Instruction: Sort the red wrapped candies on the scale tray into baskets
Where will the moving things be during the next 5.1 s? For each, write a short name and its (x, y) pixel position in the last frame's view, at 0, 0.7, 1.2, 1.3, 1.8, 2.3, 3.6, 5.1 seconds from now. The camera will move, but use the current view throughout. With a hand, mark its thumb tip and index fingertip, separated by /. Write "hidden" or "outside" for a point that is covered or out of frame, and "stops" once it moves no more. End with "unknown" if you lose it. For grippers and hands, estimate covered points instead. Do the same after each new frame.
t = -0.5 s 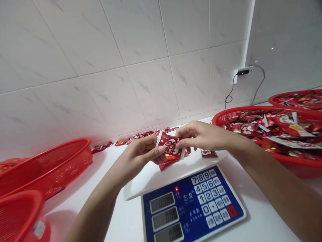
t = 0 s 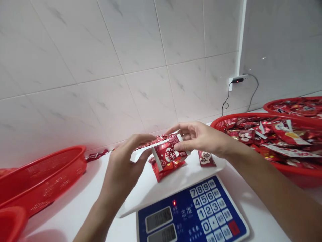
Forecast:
red candy packet with white ends: (170, 152) (168, 153) (170, 159) stops
dark red candy packet with white logo: (206, 159) (206, 159) (204, 160) (188, 156) (189, 160) stops
left hand: (152, 146)/(156, 145) (160, 150)/(159, 157) (151, 142)/(150, 147) (149, 142)/(149, 147) (140, 137)/(141, 145) (142, 143)/(144, 151) (151, 149)/(158, 149) (165, 154)/(162, 154)
right hand: (172, 149)/(164, 137) (203, 151)/(199, 150) (203, 162)/(201, 154) (191, 156)/(190, 148) (246, 146)/(233, 136) (240, 137)/(241, 137) (168, 145)/(175, 146) (163, 152)/(166, 149)

